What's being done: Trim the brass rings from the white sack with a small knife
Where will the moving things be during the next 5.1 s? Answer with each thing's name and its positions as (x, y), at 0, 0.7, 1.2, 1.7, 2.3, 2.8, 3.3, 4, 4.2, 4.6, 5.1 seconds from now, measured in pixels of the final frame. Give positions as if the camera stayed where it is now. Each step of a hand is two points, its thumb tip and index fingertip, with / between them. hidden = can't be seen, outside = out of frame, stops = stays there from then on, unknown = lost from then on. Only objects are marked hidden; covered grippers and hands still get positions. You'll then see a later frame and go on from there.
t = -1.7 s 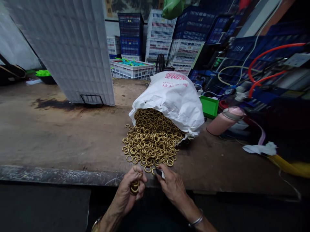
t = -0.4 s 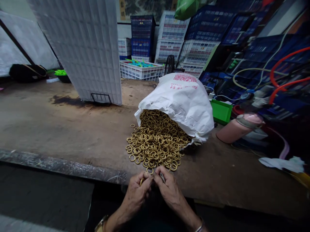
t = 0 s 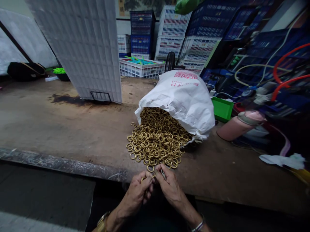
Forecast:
small knife with white-wrapped handle: (163, 174) (158, 181) (159, 183) (167, 174) (169, 174) (164, 176) (165, 174) (164, 174) (162, 181) (157, 182) (181, 167)
handful of brass rings: (142, 180) (141, 182) (141, 185) (139, 196) (137, 198) (140, 180) (139, 182) (141, 184) (141, 182) (140, 184) (142, 186)
left hand: (153, 176)/(153, 182) (151, 176)/(148, 184) (151, 181)/(149, 190) (147, 179)/(148, 183) (144, 185)/(145, 188) (150, 173)/(152, 170) (151, 176)/(148, 182) (153, 178)/(153, 184) (153, 176)/(150, 184) (151, 176)/(148, 185) (153, 177)/(154, 189)
right hand: (154, 170)/(155, 177) (163, 189)/(151, 180) (165, 188)/(156, 180) (166, 173)/(165, 167) (167, 176)/(167, 173) (155, 175)/(157, 181) (155, 173)/(157, 178) (155, 171)/(154, 178) (158, 179)/(153, 180) (160, 187)/(151, 180) (177, 167)/(174, 165)

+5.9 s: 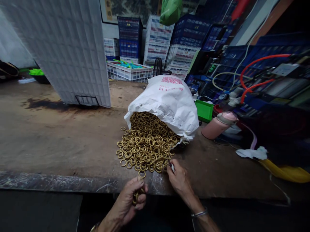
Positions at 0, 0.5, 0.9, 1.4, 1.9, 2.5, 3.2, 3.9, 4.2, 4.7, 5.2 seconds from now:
small knife with white-wrapped handle: (172, 167) (165, 167) (164, 166) (161, 169) (155, 175) (155, 176) (161, 167) (156, 175) (153, 175) (156, 168) (155, 171)
handful of brass rings: (136, 197) (144, 180) (143, 174) (139, 176) (138, 175) (137, 176) (138, 178) (134, 176) (133, 177) (133, 180) (134, 181)
brass ring: (166, 168) (154, 170) (153, 170) (151, 170) (149, 170) (149, 170) (149, 169) (145, 171) (144, 170) (145, 172) (145, 175)
left hand: (144, 179)/(143, 186) (152, 176)/(157, 171) (152, 172)/(153, 175) (152, 171)/(150, 177) (150, 168)/(147, 173) (148, 171)/(146, 176) (151, 172)/(148, 179) (141, 168)/(141, 173) (143, 169)/(142, 174) (146, 173)/(144, 179) (146, 174)/(144, 181)
right hand: (168, 166)/(167, 166) (156, 167)/(156, 167) (155, 165)/(154, 166) (151, 166)/(150, 170) (159, 177)/(152, 175) (159, 179)/(152, 174) (153, 163)/(154, 175) (150, 173)/(148, 177) (149, 175)/(146, 179) (147, 166)/(148, 176) (146, 168)/(147, 174)

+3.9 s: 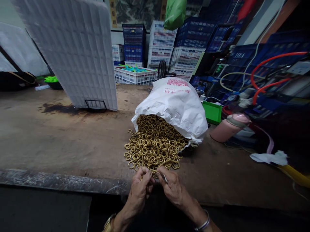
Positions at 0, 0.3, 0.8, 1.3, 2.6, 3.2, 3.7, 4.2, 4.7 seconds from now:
small knife with white-wrapped handle: (165, 179) (162, 178) (164, 172) (164, 174) (167, 178) (153, 177) (154, 176) (162, 177) (162, 176)
handful of brass rings: (143, 179) (142, 179) (142, 182) (143, 183) (140, 213) hidden hidden hidden hidden
brass ring: (154, 173) (153, 173) (154, 175) (154, 178) (155, 209) hidden hidden hidden hidden
brass ring: hidden hidden hidden hidden (151, 177) hidden hidden (153, 178) (153, 186)
left hand: (150, 170)/(150, 176) (152, 171)/(151, 176) (155, 176)/(154, 182) (155, 177)/(153, 184) (152, 206)/(147, 214) unknown
right hand: (159, 176)/(157, 180) (158, 178)/(155, 182) (155, 169)/(157, 179) (155, 171)/(156, 177) (169, 184)/(161, 178) (153, 179)/(153, 176) (153, 178)/(153, 176) (155, 175)/(156, 177) (153, 178)/(154, 181)

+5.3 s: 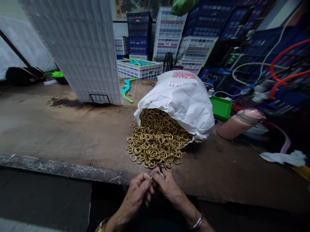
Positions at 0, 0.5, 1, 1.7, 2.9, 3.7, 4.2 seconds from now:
small knife with white-wrapped handle: (161, 174) (156, 183) (158, 175) (139, 162) (159, 176) (155, 175) (155, 173)
brass ring: (151, 179) (150, 178) (150, 188) (128, 178) (134, 183) hidden hidden
left hand: (151, 178)/(151, 186) (151, 179)/(148, 186) (146, 188)/(147, 195) (129, 185)/(129, 187) (140, 184)/(138, 179) (145, 179)/(143, 185) (144, 178)/(144, 185)
right hand: (153, 172)/(153, 179) (159, 187)/(151, 183) (160, 179)/(153, 174) (142, 163)/(140, 160) (150, 173)/(151, 174) (146, 174)/(149, 177) (148, 170)/(149, 176)

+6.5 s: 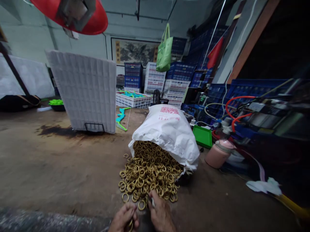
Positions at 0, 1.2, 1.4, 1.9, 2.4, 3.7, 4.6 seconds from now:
small knife with white-wrapped handle: (153, 202) (157, 190) (157, 189) (156, 190) (155, 201) (148, 176) (161, 197)
small bunch of brass rings: (130, 225) hidden hidden hidden hidden (128, 217) (141, 210)
left hand: (137, 204)/(137, 209) (145, 191)/(144, 201) (146, 194)/(144, 201) (146, 195)/(147, 204) (147, 192)/(147, 202) (131, 196)/(133, 205) (152, 201)/(151, 207)
right hand: (153, 201)/(148, 199) (148, 187)/(149, 197) (148, 186)/(149, 196) (146, 188)/(149, 197) (154, 201)/(149, 202) (152, 178)/(147, 175) (151, 195)/(156, 206)

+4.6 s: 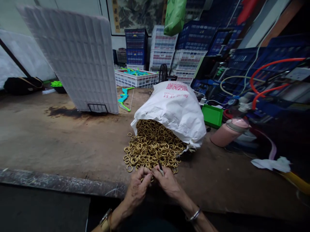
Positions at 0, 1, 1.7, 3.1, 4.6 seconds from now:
small knife with white-wrapped handle: (161, 170) (156, 191) (157, 182) (164, 173) (161, 180)
small bunch of brass rings: (142, 180) hidden (135, 219) (145, 189) hidden
brass ring: (152, 173) (150, 187) (142, 204) hidden hidden
brass ring: hidden hidden hidden (155, 182) (149, 191)
left hand: (152, 173)/(152, 177) (154, 187)/(154, 191) (142, 195)/(144, 207) (155, 186)/(157, 182) (145, 192)/(144, 196)
right hand: (152, 168)/(156, 177) (162, 196)/(152, 189) (161, 186)/(154, 176) (154, 173)/(155, 176) (163, 182)/(157, 180)

